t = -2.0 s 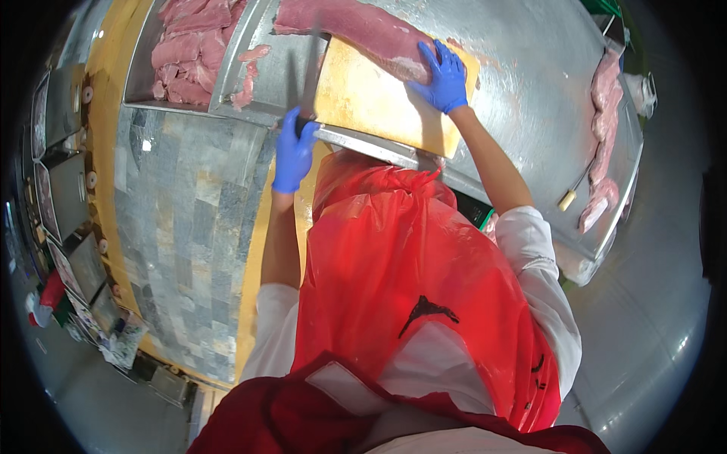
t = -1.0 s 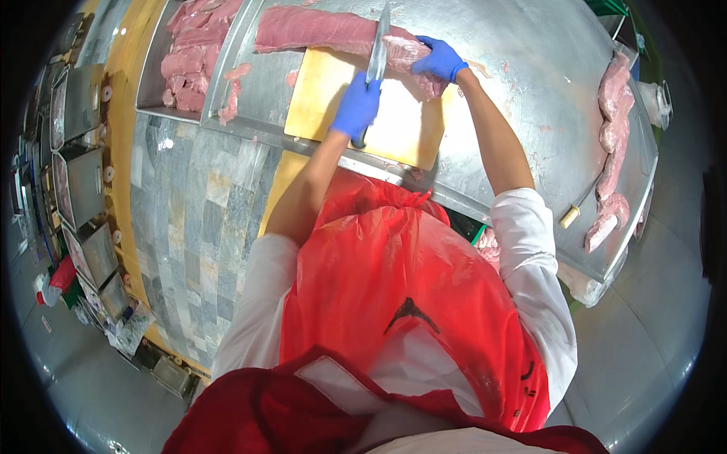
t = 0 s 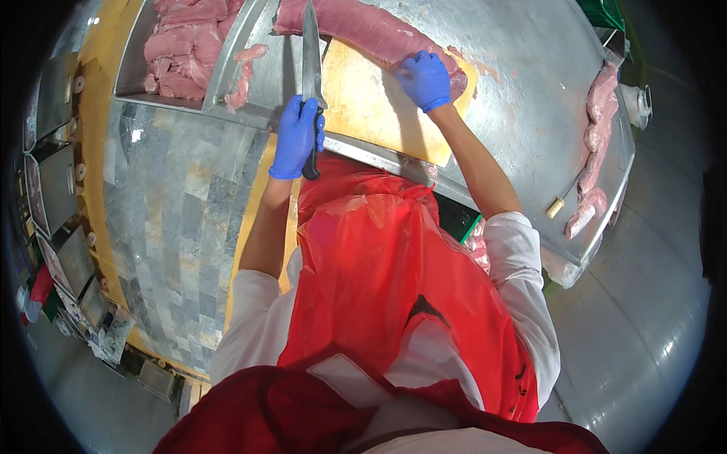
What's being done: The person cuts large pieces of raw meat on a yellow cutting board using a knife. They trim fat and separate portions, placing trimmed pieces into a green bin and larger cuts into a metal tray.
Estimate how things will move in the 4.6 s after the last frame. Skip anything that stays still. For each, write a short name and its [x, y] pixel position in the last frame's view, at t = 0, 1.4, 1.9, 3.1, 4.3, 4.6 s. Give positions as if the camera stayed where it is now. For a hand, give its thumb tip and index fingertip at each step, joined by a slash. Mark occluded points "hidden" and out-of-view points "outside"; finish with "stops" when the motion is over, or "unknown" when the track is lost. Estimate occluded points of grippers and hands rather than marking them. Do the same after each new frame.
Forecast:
black-handled butcher knife: [310, 85] [423, 72] [409, 84] [441, 86] [423, 79] [357, 90]
short strip of meat trimming: hidden hidden [433, 102] [440, 72] [448, 67] [491, 74]
left hand: [315, 101]/[320, 108] [391, 79]/[390, 74] [389, 92]/[385, 87] [431, 100]/[434, 89] [409, 92]/[417, 80] [319, 113]/[330, 97]
right hand: [401, 73]/[406, 69] [417, 86]/[418, 87] [436, 112]/[438, 110] [446, 54]/[449, 59] [451, 59]/[452, 64] [516, 66]/[510, 68]

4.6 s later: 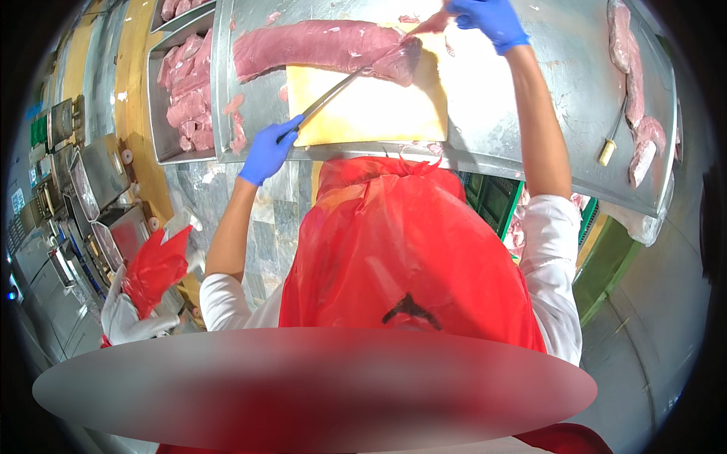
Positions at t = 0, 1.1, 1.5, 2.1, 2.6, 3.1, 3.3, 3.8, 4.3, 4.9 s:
black-handled butcher knife: [324, 100] [286, 52] [305, 87] [279, 163] [257, 144] [271, 35] [301, 105] [220, 150] [244, 224] [251, 225]
lean pink pork loin: [327, 45] [327, 45] [321, 48] [379, 19] [328, 79] [372, 94] [371, 95] [361, 90] hidden hidden
rectangular cut of pork loin: hidden hidden hidden [243, 63] [243, 63] [243, 63] [243, 63] [243, 63] [285, 50] [195, 95]
left hand: [298, 133]/[303, 115] [292, 79]/[286, 76] [313, 99]/[303, 90] [288, 194]/[281, 197] [273, 170]/[272, 172] [280, 68]/[274, 67] [301, 124]/[295, 117] [247, 179]/[247, 182] [263, 222]/[267, 226] [266, 224]/[271, 227]
right hand: [450, 2]/[450, 8] [428, 112]/[450, 76] [355, 66]/[353, 21] [379, 9]/[374, 5] [328, 92]/[339, 48] [389, 110]/[394, 82] [391, 110]/[398, 82] [398, 113]/[374, 79] [279, 63]/[291, 38] [186, 101]/[188, 89]

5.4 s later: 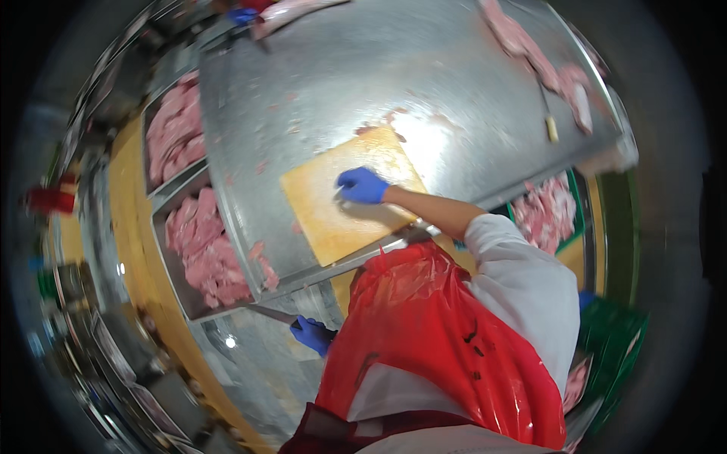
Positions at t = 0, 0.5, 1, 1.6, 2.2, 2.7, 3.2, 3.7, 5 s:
black-handled butcher knife: [284, 318] [331, 217] [465, 157] [299, 159] [370, 185] [331, 223] [357, 247] [373, 247] [354, 327]
honing steel with cream handle: [545, 104] [550, 117] [475, 141] [446, 148] [445, 155] [532, 134] [541, 108] stops
pork loin with white fat layer: [576, 93] [576, 93] [576, 93] [576, 93] [576, 93] [576, 93] [580, 103] [583, 111] [377, 155]
left hand: [300, 316]/[302, 317] [338, 230]/[335, 239] [441, 164]/[433, 160] [318, 182]/[318, 187] [361, 176]/[358, 180] [352, 239]/[343, 248] [385, 268]/[379, 281] [400, 268]/[400, 279] [375, 324]/[383, 332]
right hand: [343, 192]/[340, 184] [538, 140]/[545, 144] [482, 186]/[480, 185] [462, 211]/[459, 208] [469, 215]/[468, 212] [538, 176]/[538, 171] [555, 92]/[560, 95] [585, 103]/[580, 105] [442, 142]/[450, 121]

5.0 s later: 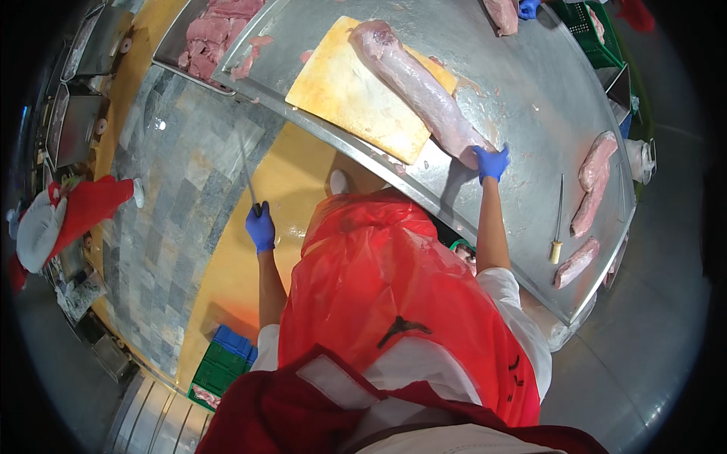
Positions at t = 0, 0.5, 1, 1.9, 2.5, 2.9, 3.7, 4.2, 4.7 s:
black-handled butcher knife: [250, 184] [257, 175] [254, 92] [326, 67] [324, 78] [264, 103] [334, 91] [325, 109] [344, 90]
pork loin with white fat layer: [423, 93] [436, 84] [391, 97] stops
left hand: [266, 199]/[265, 213] [265, 181]/[265, 186] [248, 123]/[248, 116] [320, 80]/[316, 83] [334, 72]/[332, 79] [267, 106]/[270, 116] [326, 106]/[321, 105] [321, 125]/[315, 122] [342, 103]/[335, 104]
right hand: [475, 145]/[498, 143] [370, 53]/[382, 34] [343, 107]/[353, 71] [366, 84]/[370, 57] [360, 83]/[363, 56] [339, 78]/[352, 52] [355, 92]/[365, 95] [356, 89]/[361, 90] [374, 79]/[374, 80]

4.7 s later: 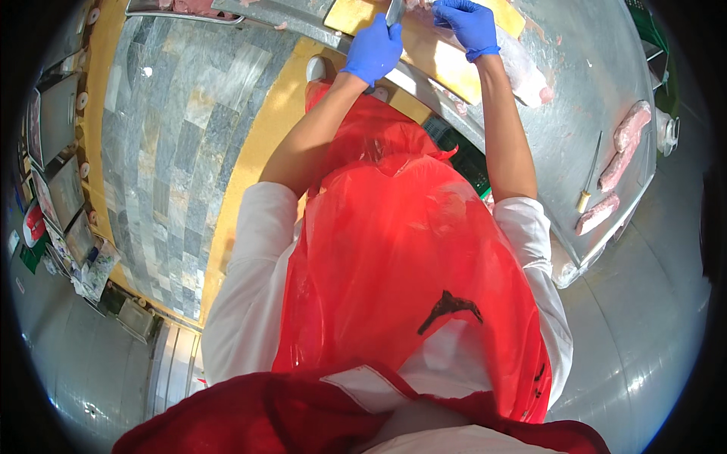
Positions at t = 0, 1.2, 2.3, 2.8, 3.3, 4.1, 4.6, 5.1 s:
black-handled butcher knife: [393, 16] [244, 72] [407, 4] [397, 44] [418, 31] [436, 38] [438, 74] [459, 83]
long strip of fatty meat trimming: hidden hidden hidden [428, 20] [460, 23] [469, 38] [483, 65] [526, 60]
left hand: [394, 32]/[381, 32] [262, 85]/[264, 83] [398, 32]/[387, 30] [397, 55]/[386, 55] [428, 39]/[414, 45] [434, 60]/[420, 61] [435, 98]/[426, 92] [462, 96]/[452, 80]
right hand: [434, 7]/[430, 7] outside [416, 15]/[414, 29] [435, 10]/[429, 21] [466, 13]/[458, 24] [476, 42]/[471, 53] [481, 77]/[477, 84] [529, 62]/[522, 72]

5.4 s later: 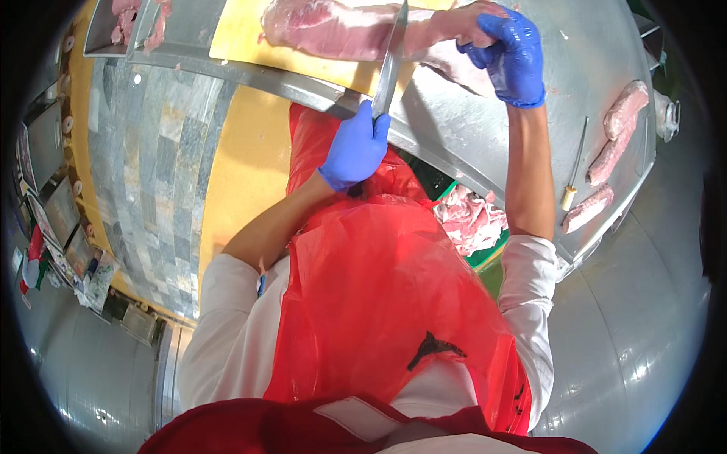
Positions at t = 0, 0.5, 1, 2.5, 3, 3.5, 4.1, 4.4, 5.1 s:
black-handled butcher knife: [385, 85] [410, 46] [432, 49] [483, 93] [508, 100] [432, 86] [346, 47] [344, 41] [351, 65]
pork loin with white fat layer: [381, 36] [381, 36] [381, 36] [381, 36] [381, 36] [381, 36] [440, 72] [432, 65] [436, 70]
long strip of fatty meat trimming: [449, 27] [485, 29] [523, 62] [600, 163] [638, 208] [576, 322] hidden hidden hidden
left hand: [390, 100]/[381, 93] [406, 83]/[395, 72] [423, 84]/[414, 81] [468, 118]/[461, 109] [498, 123]/[497, 114] [418, 111]/[414, 104] [345, 61]/[344, 70] [344, 58]/[333, 65] [356, 80]/[347, 92]
right hand: [485, 18]/[475, 39] [521, 29]/[501, 31] [580, 78]/[559, 59] [655, 226]/[654, 215] [666, 280]/[666, 265] [571, 335]/[572, 330] [432, 81]/[460, 58] [389, 60]/[428, 34] [388, 63]/[430, 40]

